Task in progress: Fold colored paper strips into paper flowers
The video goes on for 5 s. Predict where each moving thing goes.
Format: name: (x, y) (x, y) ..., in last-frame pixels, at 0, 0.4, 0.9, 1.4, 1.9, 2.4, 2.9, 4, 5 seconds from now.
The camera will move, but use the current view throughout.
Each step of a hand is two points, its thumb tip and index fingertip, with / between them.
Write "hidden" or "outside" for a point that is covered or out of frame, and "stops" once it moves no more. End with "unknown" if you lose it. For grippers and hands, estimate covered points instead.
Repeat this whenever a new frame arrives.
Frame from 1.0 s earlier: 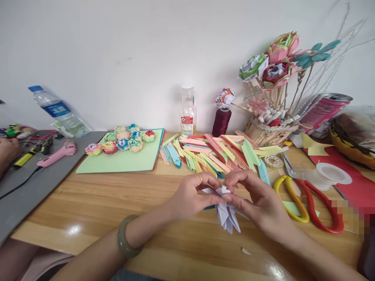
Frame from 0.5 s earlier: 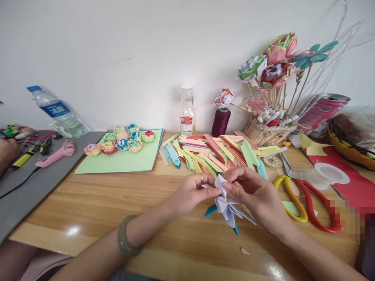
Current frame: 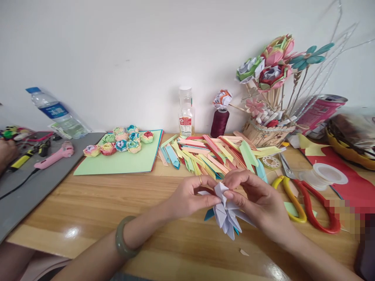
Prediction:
white and blue paper flower: (224, 209) (222, 208) (221, 207) (219, 203) (218, 201) (217, 202) (219, 199) (220, 197) (212, 181)
left hand: (225, 202)/(221, 195) (221, 198)/(217, 193) (220, 202)/(219, 193) (219, 197)/(214, 187) (218, 192)/(209, 187) (213, 189)/(213, 189) (215, 183)/(219, 184) (211, 182)/(213, 185) (202, 183)/(210, 180)
right hand: (225, 192)/(228, 193) (221, 199)/(224, 192) (218, 202)/(223, 197) (219, 197)/(221, 195) (216, 193)/(220, 191) (217, 195)/(217, 195) (229, 190)/(222, 193) (230, 190)/(226, 195) (217, 187)/(216, 184)

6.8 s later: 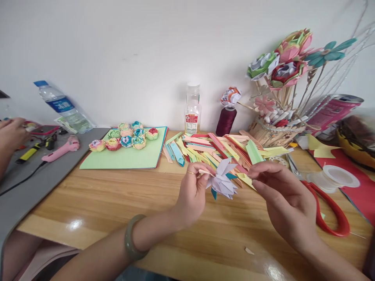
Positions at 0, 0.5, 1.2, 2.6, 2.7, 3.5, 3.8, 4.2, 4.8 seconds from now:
white and blue paper flower: (221, 180) (227, 189) (227, 194) (228, 188) (228, 188) (231, 196) (231, 196) (234, 199) (230, 192)
left hand: (206, 172)/(209, 173) (221, 179)/(216, 174) (224, 187)/(222, 182) (221, 190)/(226, 191) (221, 190)/(225, 192) (222, 194)/(226, 195) (222, 194)/(226, 198) (224, 196)/(232, 198) (221, 195)/(229, 198)
right hand: (253, 182)/(251, 178) (232, 176)/(225, 169) (227, 184)/(223, 171) (234, 193)/(233, 195) (233, 193)/(231, 196) (232, 195)/(233, 193) (232, 196)/(234, 193) (233, 195)/(238, 194) (237, 192)/(237, 198)

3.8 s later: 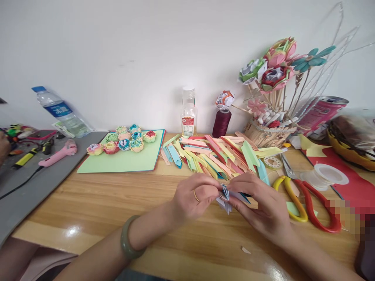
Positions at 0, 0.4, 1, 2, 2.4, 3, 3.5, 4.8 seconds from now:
white and blue paper flower: (226, 196) (228, 198) (225, 192) (223, 199) (221, 197) (217, 196) (220, 195) (217, 201)
left hand: (217, 194)/(221, 198) (219, 195)/(226, 197) (216, 195)/(223, 198) (223, 185)/(217, 184) (224, 191)/(215, 184) (220, 189)/(212, 183) (222, 189)/(212, 183) (220, 198)/(213, 191)
right hand: (227, 195)/(228, 192) (228, 195)/(232, 193) (232, 192)/(232, 198) (219, 186)/(224, 191) (217, 184)/(222, 190) (219, 185)/(223, 183) (222, 184)/(223, 183) (215, 194)/(215, 195)

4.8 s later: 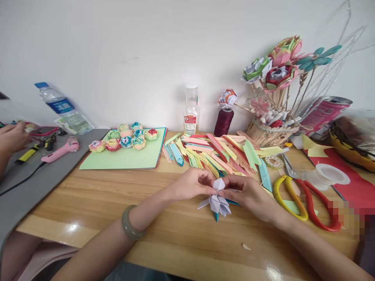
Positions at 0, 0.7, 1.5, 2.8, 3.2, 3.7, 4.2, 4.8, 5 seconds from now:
white and blue paper flower: (219, 198) (216, 196) (217, 177) (221, 181) (221, 182) (216, 173) (222, 179) (218, 181) (216, 183)
left hand: (222, 196)/(214, 189) (214, 188)/(213, 189) (215, 173)/(213, 174) (217, 178)/(215, 181) (217, 176)/(213, 177) (207, 163)/(204, 165) (204, 159)/(216, 161) (218, 170)/(213, 176) (219, 172)/(213, 176)
right hand: (217, 191)/(217, 193) (217, 188)/(217, 190) (229, 178)/(227, 173) (228, 177)/(233, 181) (228, 176)/(228, 178) (225, 186)/(223, 161) (224, 183)/(222, 171) (223, 185)/(215, 169) (221, 188)/(211, 172)

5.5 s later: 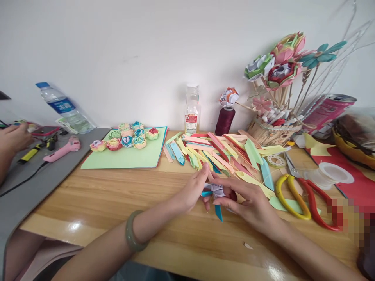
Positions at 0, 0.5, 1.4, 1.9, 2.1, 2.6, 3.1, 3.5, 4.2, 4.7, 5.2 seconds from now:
white and blue paper flower: (217, 191) (222, 186) (219, 186) (213, 182) (215, 182) (219, 184) (220, 187) (220, 186) (222, 187) (223, 188) (223, 193)
left hand: (210, 162)/(218, 184) (214, 167)/(224, 169) (219, 171)/(221, 170) (217, 168)/(214, 170) (217, 171)/(213, 170) (221, 178)/(218, 174) (224, 181)/(220, 174) (220, 180)/(222, 176) (221, 183)/(223, 182) (221, 183)/(224, 182) (224, 185)/(223, 181)
right hand: (215, 199)/(208, 182) (221, 188)/(221, 178) (227, 193)/(222, 182) (224, 177)/(221, 178) (226, 174)/(223, 176) (225, 177)/(222, 175) (224, 178)/(222, 178) (228, 183)/(226, 178) (231, 185)/(229, 184) (232, 186)/(234, 189) (227, 186)/(232, 189)

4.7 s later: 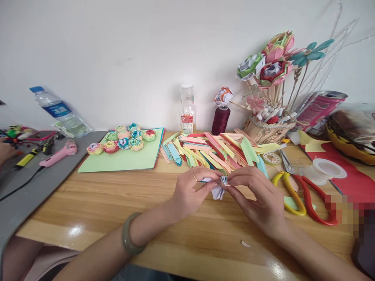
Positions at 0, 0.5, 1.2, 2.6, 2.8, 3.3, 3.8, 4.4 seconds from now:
white and blue paper flower: (219, 187) (219, 192) (220, 194) (222, 196) (220, 195) (219, 198) (216, 195) (217, 196)
left hand: (217, 182)/(220, 181) (219, 184)/(219, 180) (223, 189)/(217, 181) (223, 192)/(222, 186) (220, 189)/(220, 185) (218, 192)/(217, 186) (215, 188)/(213, 184) (219, 186)/(215, 182)
right hand: (227, 184)/(229, 187) (222, 185)/(228, 187) (225, 187)/(226, 188) (223, 187)/(226, 189) (223, 185)/(224, 187) (220, 187)/(221, 190) (214, 188)/(218, 187) (218, 184)/(221, 184)

